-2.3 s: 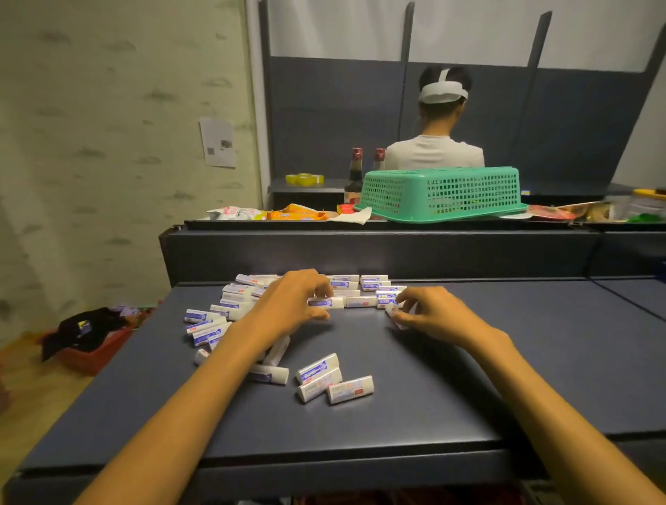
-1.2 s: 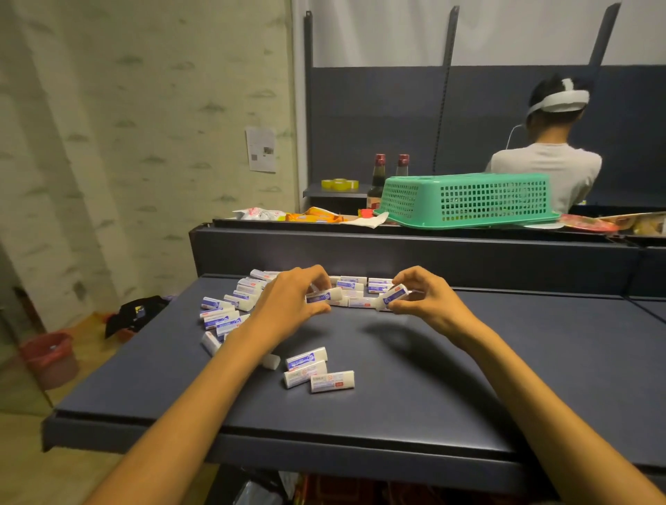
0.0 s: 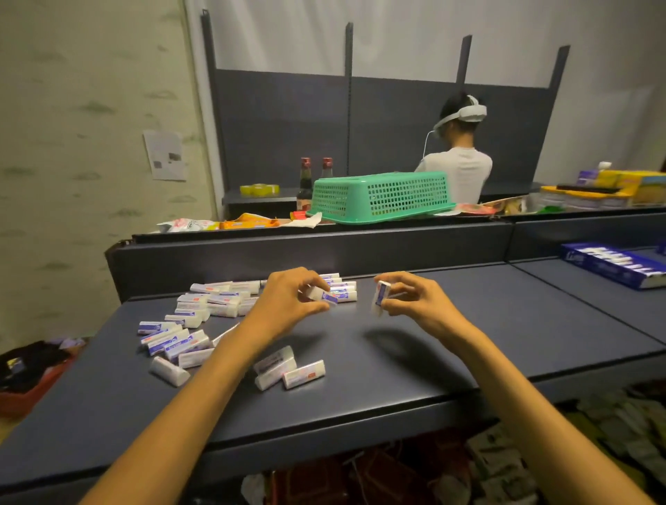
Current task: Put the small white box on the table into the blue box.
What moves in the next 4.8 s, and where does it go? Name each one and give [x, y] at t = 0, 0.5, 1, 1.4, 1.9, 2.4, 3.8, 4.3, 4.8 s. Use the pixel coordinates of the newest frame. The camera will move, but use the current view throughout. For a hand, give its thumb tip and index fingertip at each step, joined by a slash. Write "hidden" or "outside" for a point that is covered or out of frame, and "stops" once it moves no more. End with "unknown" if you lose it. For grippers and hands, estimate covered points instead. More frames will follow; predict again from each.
small white box with blue label: [323, 297] [494, 307] outside outside [662, 252] [648, 250] [620, 263] stops
small white box with blue label: [381, 297] [558, 311] outside outside outside [656, 249] [634, 254] [627, 261] [624, 261]
left hand: [330, 307]/[329, 292] [491, 317]/[491, 303] [663, 322]/[661, 305] outside [660, 260]/[654, 249] [644, 256]/[636, 248] [614, 265]/[603, 260] [615, 265]/[604, 259] [623, 255]/[605, 241]
right hand: [382, 303]/[375, 280] [560, 320]/[552, 292] outside outside outside [658, 254]/[649, 243] [637, 257]/[626, 248] [632, 263]/[617, 256] [632, 262]/[617, 257]

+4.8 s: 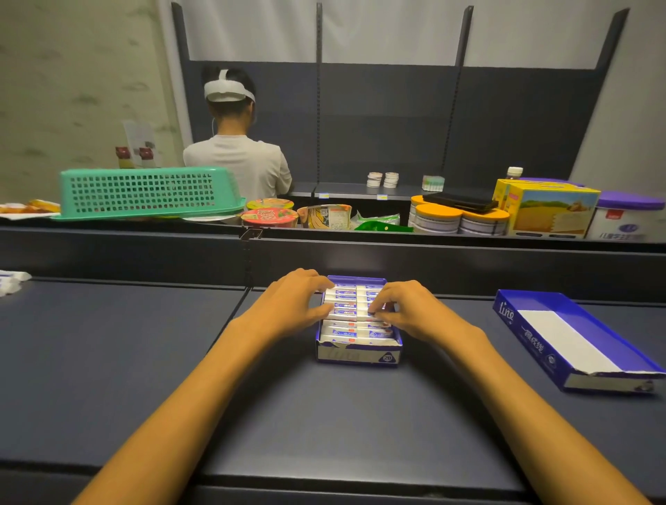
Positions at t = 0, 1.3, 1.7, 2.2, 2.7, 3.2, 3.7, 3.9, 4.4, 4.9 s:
left hand: [336, 304]/[336, 279] outside outside outside outside outside outside outside outside outside
right hand: [373, 316]/[366, 305] outside outside outside outside outside outside outside outside outside

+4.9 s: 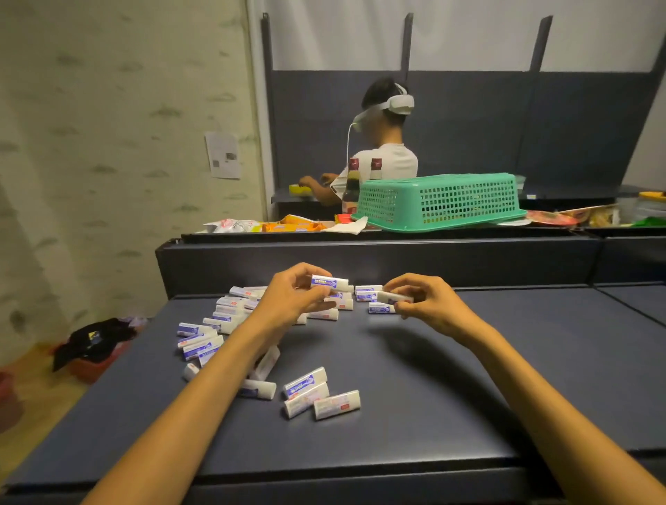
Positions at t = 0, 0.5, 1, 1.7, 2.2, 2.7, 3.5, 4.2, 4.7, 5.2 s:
small white box with blue label: [330, 283] [345, 290] [513, 333] outside outside outside outside outside stops
small white box with blue label: [394, 298] [418, 308] [649, 375] outside outside outside outside outside outside outside
left hand: [330, 290]/[332, 280] [339, 287]/[355, 268] [514, 346]/[529, 319] outside outside outside outside outside outside outside
right hand: [396, 311]/[384, 294] [417, 320]/[410, 304] [642, 387]/[637, 365] outside outside outside outside outside outside outside

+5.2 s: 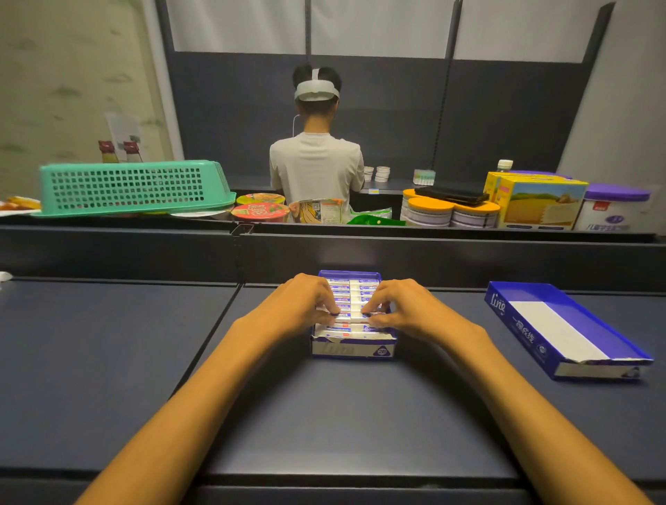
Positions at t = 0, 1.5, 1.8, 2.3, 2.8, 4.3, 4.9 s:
left hand: [333, 318]/[337, 306] outside outside outside outside outside outside
right hand: [365, 319]/[360, 304] outside outside outside outside outside outside

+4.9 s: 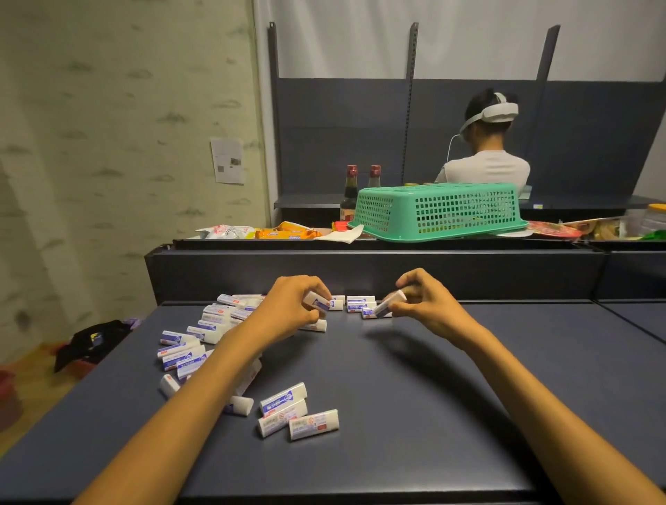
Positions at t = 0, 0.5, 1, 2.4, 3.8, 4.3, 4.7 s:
small white box with blue label: [317, 302] [316, 309] [322, 313] outside outside outside outside
small white box with blue label: [389, 304] [388, 301] [399, 318] outside outside outside outside
left hand: [317, 314]/[330, 299] [325, 319]/[326, 298] [331, 324]/[334, 302] outside outside outside outside
right hand: [390, 308]/[395, 291] [384, 301]/[385, 292] [394, 328]/[384, 316] outside outside outside outside

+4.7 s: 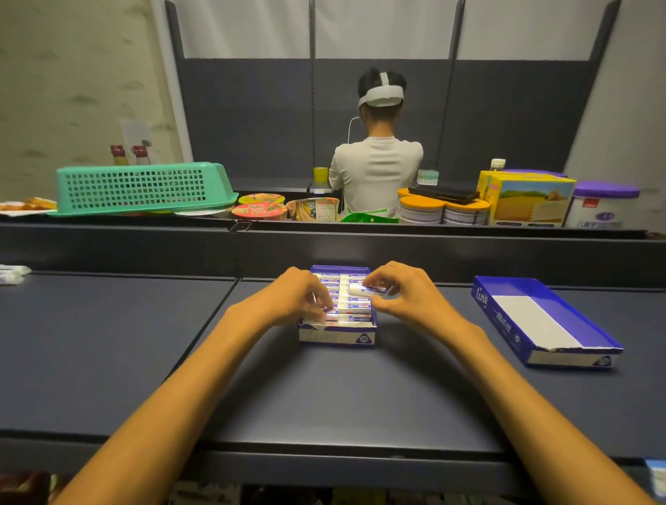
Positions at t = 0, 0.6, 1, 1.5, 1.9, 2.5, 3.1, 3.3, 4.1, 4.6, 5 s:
small white box with blue label: [367, 289] [353, 315] [353, 317] [352, 317] [350, 320] hidden hidden hidden hidden hidden hidden
left hand: [326, 315]/[331, 303] [324, 316]/[331, 303] [320, 314]/[328, 303] [319, 317]/[327, 301] [284, 305]/[281, 272] outside outside outside outside outside outside
right hand: [365, 299]/[365, 281] [354, 314]/[351, 300] [354, 315]/[350, 303] [352, 316]/[349, 303] [332, 300]/[328, 274] [74, 369]/[80, 322] outside outside outside outside outside/[12, 250]

